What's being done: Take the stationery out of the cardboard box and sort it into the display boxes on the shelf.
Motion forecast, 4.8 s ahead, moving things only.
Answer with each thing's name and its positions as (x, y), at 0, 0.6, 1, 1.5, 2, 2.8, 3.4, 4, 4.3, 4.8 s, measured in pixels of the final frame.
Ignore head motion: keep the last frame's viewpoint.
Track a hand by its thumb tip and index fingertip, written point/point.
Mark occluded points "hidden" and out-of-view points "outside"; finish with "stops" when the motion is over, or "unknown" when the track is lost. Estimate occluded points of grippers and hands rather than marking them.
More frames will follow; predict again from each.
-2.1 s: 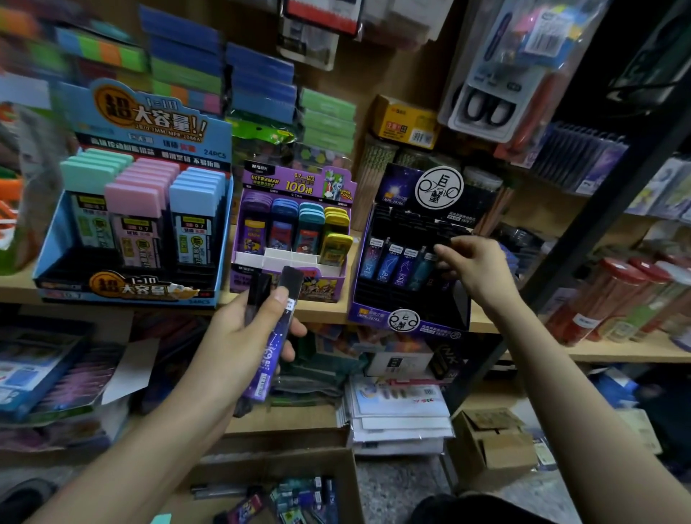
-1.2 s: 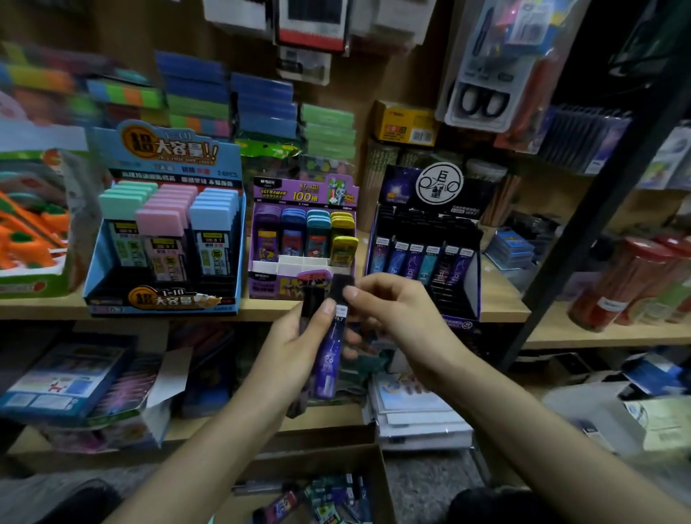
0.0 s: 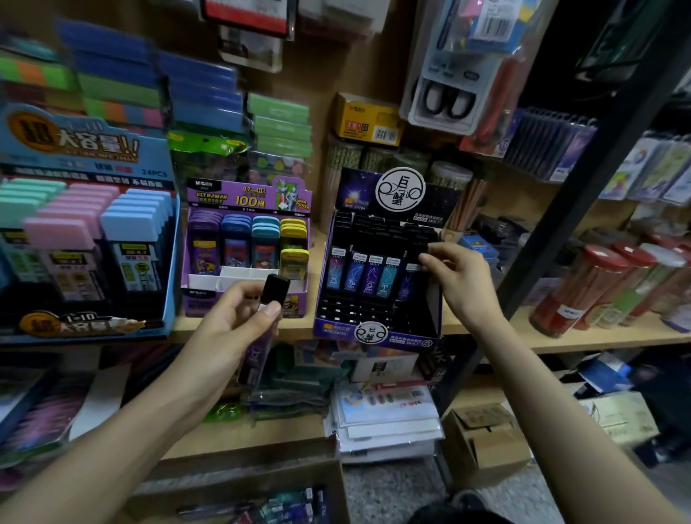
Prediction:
purple-pink slim lead case with black cap: (262, 330) (370, 318) (453, 275) (430, 280) (423, 282) stops
left hand: (274, 308)/(283, 289) (396, 298)/(391, 276) (437, 252)/(431, 236) (400, 262)/(413, 231) (363, 237)/(336, 193) (340, 332)/(345, 309) outside outside outside outside
right hand: (423, 256)/(417, 251) (413, 265)/(399, 272) (485, 248)/(485, 236) (447, 255)/(446, 245) (436, 254)/(446, 232) (410, 300)/(400, 291) outside outside outside outside

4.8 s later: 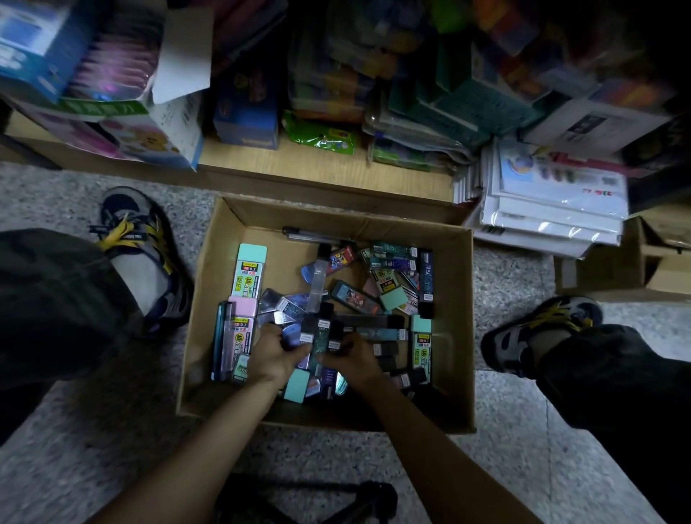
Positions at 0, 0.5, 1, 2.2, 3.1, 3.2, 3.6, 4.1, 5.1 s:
dark blue slim lead case with black cap: hidden (351, 327) (369, 302) hidden hidden outside outside hidden hidden
teal slim lead case with black cap: (322, 338) (336, 320) (352, 287) hidden hidden hidden hidden hidden hidden
purple Taurus slim lead case: (307, 341) (322, 322) (334, 297) hidden hidden hidden hidden hidden hidden
left hand: (310, 345)/(291, 337) (332, 306)/(319, 288) (357, 287)/(355, 284) unknown
right hand: (319, 364)/(327, 349) (338, 337)/(341, 318) (356, 310)/(353, 293) unknown

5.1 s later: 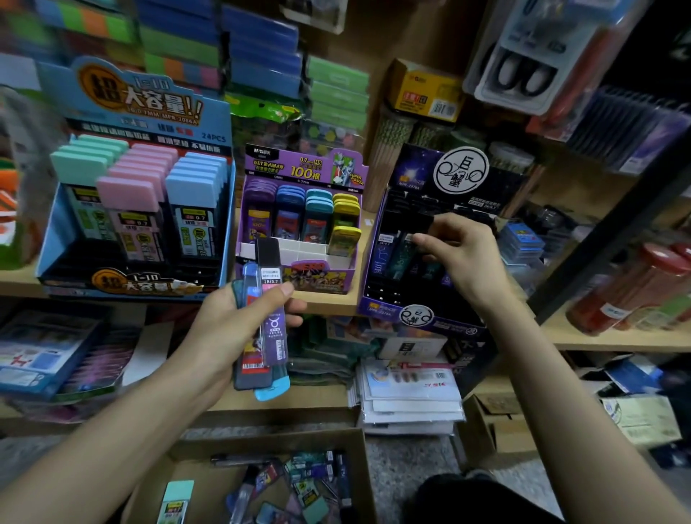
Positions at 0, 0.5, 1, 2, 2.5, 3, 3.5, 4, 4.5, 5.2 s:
purple Taurus slim lead case: (272, 303) (279, 303) (307, 314) (425, 263) stops
blue-capped Ultraman lead case: (252, 327) (256, 328) (283, 338) (332, 321) (323, 314) (312, 320) (298, 198) (292, 223) stops
teal-capped Ultraman lead case: (263, 362) (264, 365) (283, 381) (320, 340) (304, 337) (278, 339) (180, 320) (171, 330) (278, 277) (328, 203)
left hand: (289, 283)/(291, 279) (297, 284)/(298, 280) (320, 291)/(328, 298) (333, 288)/(348, 282) (325, 286)/(330, 273) (314, 286)/(317, 274) (178, 247)/(201, 262) (179, 269)/(183, 266) (218, 261)/(220, 260) (274, 289)/(277, 248)
right hand: (414, 236)/(424, 239) (406, 237)/(423, 251) (319, 275)/(323, 273) (436, 240)/(442, 234) (439, 229)/(448, 243) (311, 272)/(305, 262) (313, 173)/(313, 163) (298, 210)/(303, 194) (315, 269)/(307, 276) (346, 178)/(348, 169)

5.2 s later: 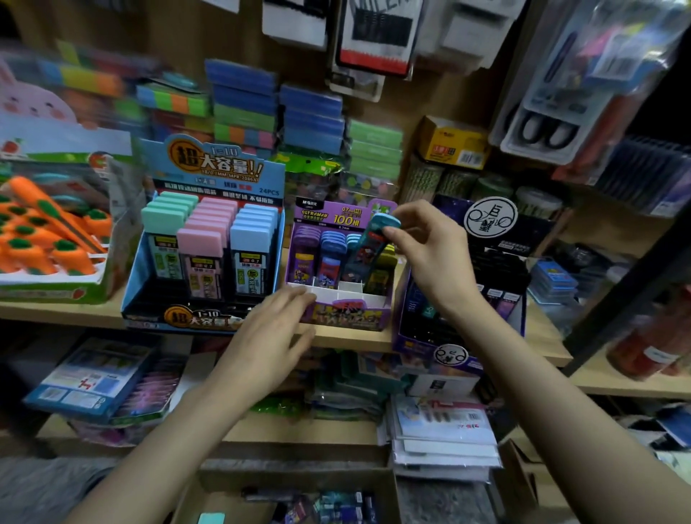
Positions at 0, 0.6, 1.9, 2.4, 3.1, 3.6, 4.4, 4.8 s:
teal-capped Ultraman lead case: (368, 248) (356, 250) (355, 261) stops
left hand: (318, 326)/(320, 288) (315, 335)/(318, 296) outside/(235, 523) outside outside outside outside outside
right hand: (385, 227)/(387, 219) (368, 225)/(367, 219) (353, 483)/(359, 477) outside outside outside outside outside/(306, 518)

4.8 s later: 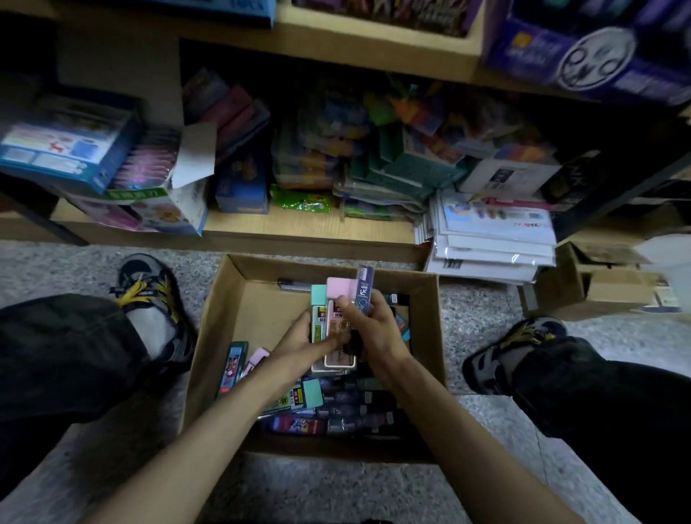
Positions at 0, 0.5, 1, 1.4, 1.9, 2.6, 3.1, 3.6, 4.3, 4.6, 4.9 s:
navy zodiac slim lead case: (363, 297) (430, 262) (481, 164) (575, 11) outside outside outside stops
wide pink lead case: (340, 322) (339, 258) (404, 101) (494, 14) outside outside outside outside outside outside outside
wide mint-green lead case: (320, 327) (331, 284) (378, 172) (457, 106) (464, 82) (423, 75) (362, 75) (47, 24) outside outside outside
left hand: (348, 331)/(342, 308) (344, 265)/(352, 255) (429, 86)/(435, 89) (564, 66)/(532, 26) (573, 21)/outside (538, 12)/outside (476, 5)/outside outside outside outside outside
right hand: (340, 301)/(340, 296) (422, 265)/(435, 266) (503, 179)/(541, 160) outside outside outside outside unknown

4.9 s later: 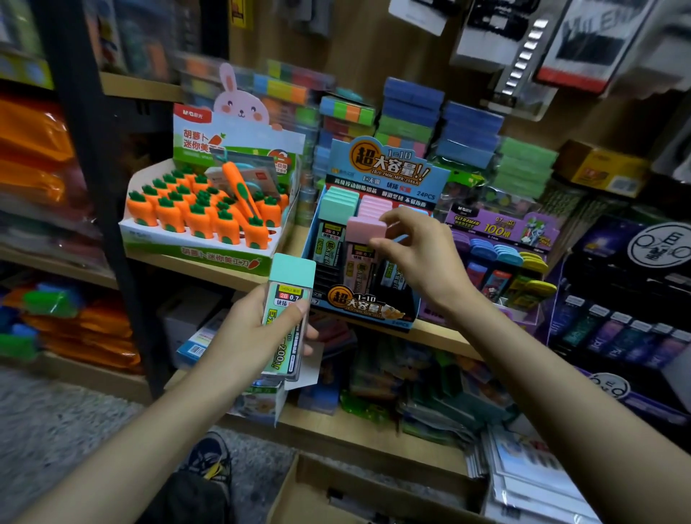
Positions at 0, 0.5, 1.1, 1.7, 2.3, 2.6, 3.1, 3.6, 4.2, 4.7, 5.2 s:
wide mint-green lead case: (285, 317) (312, 299) (331, 225) (327, 243) (325, 244) (325, 244) hidden hidden hidden hidden hidden
wide mint-green lead case: hidden hidden hidden hidden hidden outside outside outside outside outside (415, 517)
violet zodiac slim lead case: hidden hidden hidden hidden hidden hidden hidden hidden outside outside (463, 523)
left hand: (303, 298)/(307, 298) (332, 285)/(333, 272) (324, 287)/(297, 255) (320, 287)/(299, 255) (354, 412)/(346, 407) outside outside outside outside outside outside/(426, 515)
right hand: (369, 236)/(377, 220) (352, 218)/(352, 220) (344, 188)/(344, 185) (341, 209)/(343, 205) (426, 392)/(424, 390) outside outside outside outside outside outside

